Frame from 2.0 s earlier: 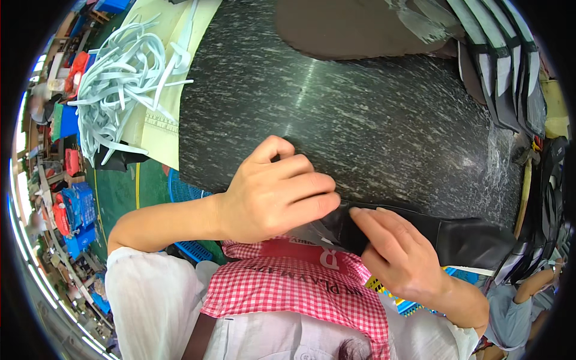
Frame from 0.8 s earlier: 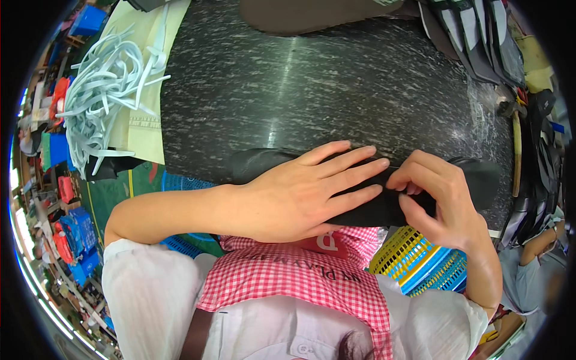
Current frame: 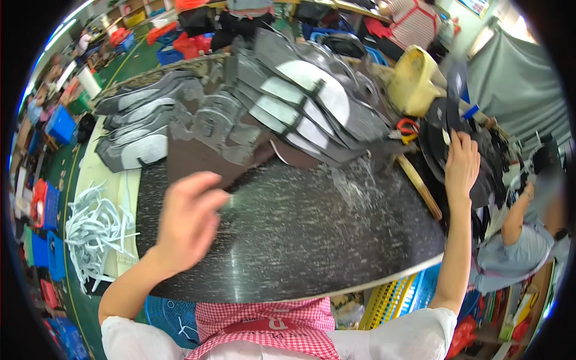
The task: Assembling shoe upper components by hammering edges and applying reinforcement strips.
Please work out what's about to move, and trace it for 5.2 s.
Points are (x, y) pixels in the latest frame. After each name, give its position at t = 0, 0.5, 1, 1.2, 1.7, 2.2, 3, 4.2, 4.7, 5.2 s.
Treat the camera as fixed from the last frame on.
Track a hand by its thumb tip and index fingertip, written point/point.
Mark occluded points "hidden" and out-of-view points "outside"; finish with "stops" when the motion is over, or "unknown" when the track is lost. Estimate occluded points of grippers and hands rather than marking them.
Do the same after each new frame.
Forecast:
black shoe upper piece with white patch: (313, 85) (308, 80) (245, 257) (226, 264) (245, 266) (245, 266) (245, 266) (231, 268) (221, 266) (217, 274)
pale blue reinforcement strip: hidden hidden hidden (136, 212) (155, 209) (226, 245) (259, 290) (240, 280) (223, 278) (230, 274)
left hand: (219, 219)/(232, 199) (311, 124)/(316, 97) (135, 200)/(131, 198) (134, 219)/(131, 218) (144, 231)/(138, 224) (205, 247)/(198, 237) (245, 299)/(242, 290) (218, 287)/(216, 280) (197, 281)/(195, 273) (180, 269)/(180, 254)
right hand: (445, 155)/(445, 142) (364, 75)/(358, 65) (279, 296)/(264, 276) (261, 303)/(238, 283) (152, 198)/(151, 199) (225, 209)/(223, 211) (312, 275)/(311, 268) (271, 297)/(258, 283) (250, 308)/(236, 280) unknown

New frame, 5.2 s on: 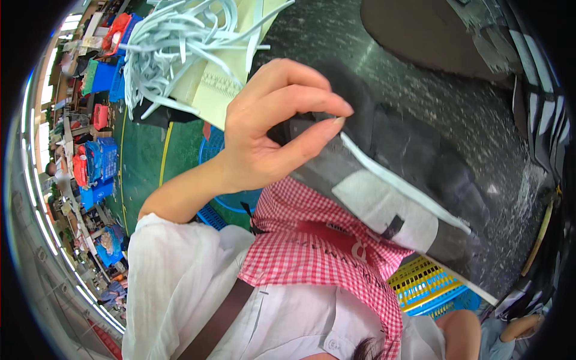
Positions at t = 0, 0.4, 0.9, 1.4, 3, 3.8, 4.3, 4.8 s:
black shoe upper piece with white patch: (396, 180) (410, 185) (405, 181) (392, 193) (372, 212) (376, 198) (423, 231) (418, 228)
pale blue reinforcement strip: (400, 186) (410, 186) (410, 186) (377, 175) (336, 196) (340, 161) hidden hidden
left hand: (328, 133)/(351, 112) (370, 229)/(406, 216) (355, 234)/(366, 220) (417, 247)/(434, 239) (417, 252)/(437, 240) (377, 230)/(384, 216) (366, 220)/(391, 197) (364, 220)/(381, 202)

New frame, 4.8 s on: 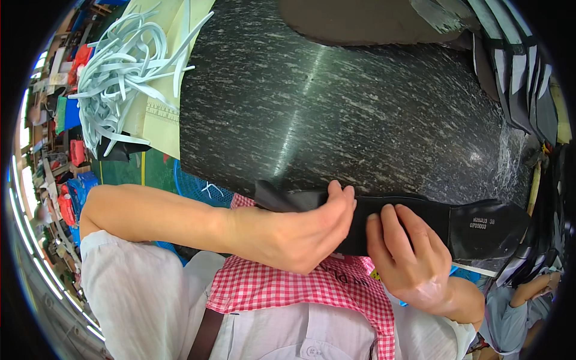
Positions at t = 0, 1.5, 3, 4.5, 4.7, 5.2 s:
black shoe upper piece with white patch: (378, 223) (384, 225) outside outside stops
pale blue reinforcement strip: hidden hidden hidden (181, 49) (172, 57) (271, 80)
left hand: (319, 222)/(334, 202) (309, 233)/(369, 214) (162, 14)/(169, 4) (184, 44)/(179, 47) (175, 84)/(173, 67) (156, 88)/(163, 59)
right hand: (380, 239)/(378, 224) (399, 264)/(398, 242) unknown

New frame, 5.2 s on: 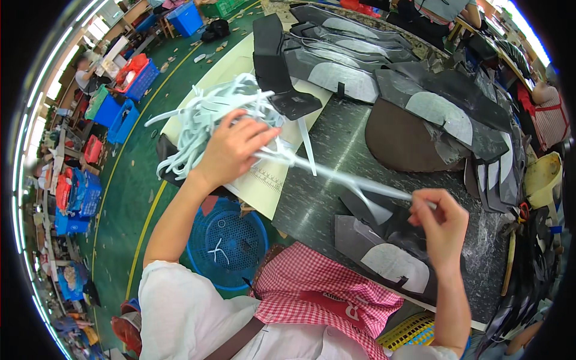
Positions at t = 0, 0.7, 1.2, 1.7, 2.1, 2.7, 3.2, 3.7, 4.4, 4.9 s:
pale blue reinforcement strip: (360, 183) (423, 192) (422, 213) (435, 205) (431, 222) (409, 272) (403, 272) (403, 263) (393, 254) (383, 245)
pale blue reinforcement strip: (347, 183) (407, 162) (431, 189) (406, 183) (295, 141) (303, 157) stops
left hand: (260, 151)/(281, 134) (408, 193)/(415, 183) (425, 190)/(441, 176) (384, 184)/(400, 177) (275, 153)/(291, 131) (391, 280)/(402, 271) (389, 273)/(396, 265) (397, 262)/(404, 255) (365, 253)/(375, 248) (358, 230)/(366, 222)
right hand: (416, 202)/(414, 199) (437, 206)/(435, 199) (443, 231)/(443, 222) (468, 223)/(466, 218) (471, 236)/(470, 229) (436, 286)/(445, 279) (434, 275)/(445, 271) (423, 287)/(420, 274) (385, 282)/(391, 263) (368, 276)/(378, 243)

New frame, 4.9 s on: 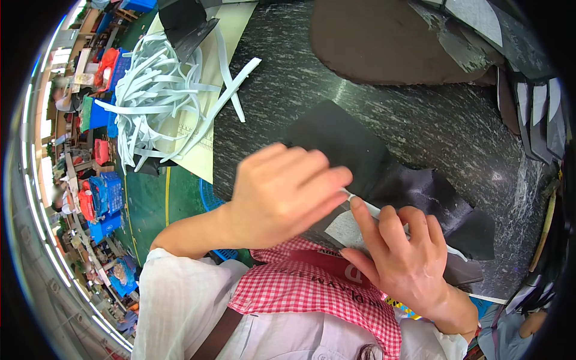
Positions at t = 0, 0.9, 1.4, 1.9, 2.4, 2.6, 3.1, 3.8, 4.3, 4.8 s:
black shoe upper piece with white patch: (392, 207) (397, 220) (375, 221) (369, 230) (372, 237) (371, 232) (378, 229) (379, 254) (366, 246) (378, 251)
pale blue reinforcement strip: (369, 208) (435, 245) (341, 201) (316, 193) (327, 209) (322, 200) (322, 171) hidden hidden hidden
left hand: (329, 186)/(336, 175) (436, 226)/(443, 202) (423, 257)/(463, 228) (401, 271)/(422, 259) (400, 277)/(417, 261) (391, 261)/(407, 243) (367, 240)/(386, 224) (324, 242)/(357, 230) (308, 232)/(327, 221) (276, 202)/(300, 193)
right hand: (351, 249)/(360, 205) (393, 273)/(396, 246) (420, 281)/(431, 270) (433, 283)/(442, 268) (432, 307)/(457, 274) (398, 291)/(421, 252) (406, 282)/(407, 260) (375, 277)/(396, 257) (367, 268)/(376, 266) (352, 264)/(338, 244)

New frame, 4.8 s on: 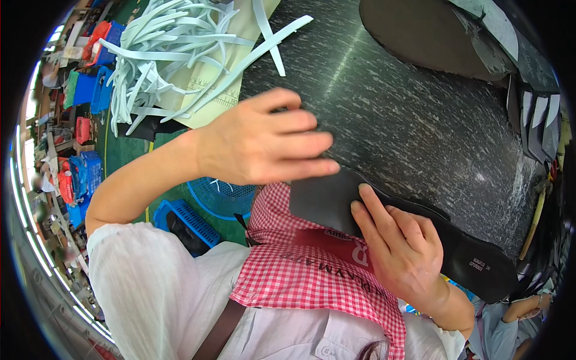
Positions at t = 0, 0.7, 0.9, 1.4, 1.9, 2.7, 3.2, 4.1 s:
black shoe upper piece with white patch: (400, 225) (404, 215) (415, 213) hidden outside stops
black shoe upper piece with white patch: (495, 25) (495, 25) (495, 25) (495, 25) hidden (410, 182) (410, 182) (404, 186)
pale blue reinforcement strip: (241, 65) (241, 65) (241, 65) (241, 65) (241, 65) (393, 247) (414, 212) (408, 201)
left hand: (310, 167)/(341, 157) (362, 223)/(410, 221) (371, 243)/(388, 223) outside outside (390, 248)/(414, 243) (407, 214)/(419, 207) (393, 202)/(407, 194)
right hand: (377, 238)/(366, 216) (416, 261)/(419, 245) (423, 260)/(418, 245) (516, 173)/(529, 154) unknown

